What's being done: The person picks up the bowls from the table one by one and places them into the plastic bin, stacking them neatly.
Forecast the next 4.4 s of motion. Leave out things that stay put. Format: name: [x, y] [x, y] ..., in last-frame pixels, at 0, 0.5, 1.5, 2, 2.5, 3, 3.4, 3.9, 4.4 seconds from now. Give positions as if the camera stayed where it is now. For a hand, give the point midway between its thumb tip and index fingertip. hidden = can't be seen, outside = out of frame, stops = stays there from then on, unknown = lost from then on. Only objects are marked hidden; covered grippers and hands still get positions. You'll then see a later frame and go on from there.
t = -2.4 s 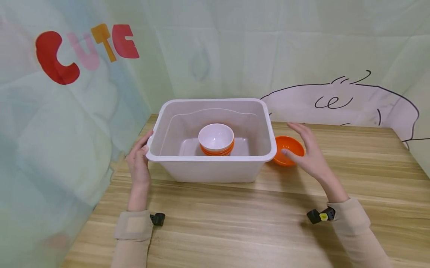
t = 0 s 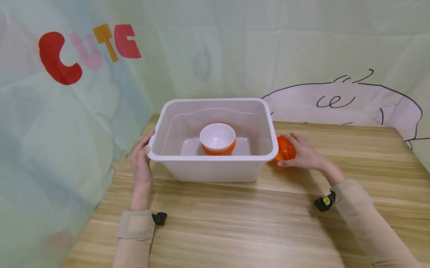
orange plastic bowl: [284, 150] [283, 149] [285, 150] [287, 149] [291, 148] [293, 145] [297, 141] [299, 137] [300, 133]
right hand: [270, 149] [270, 149] [272, 148] [275, 148] [277, 146] [280, 143] [282, 139] [284, 137] [286, 133]

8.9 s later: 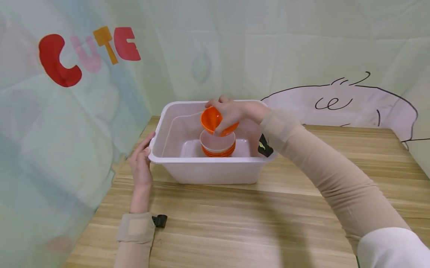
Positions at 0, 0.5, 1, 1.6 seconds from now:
orange plastic bowl: hidden [218, 126] [219, 132] [218, 136]

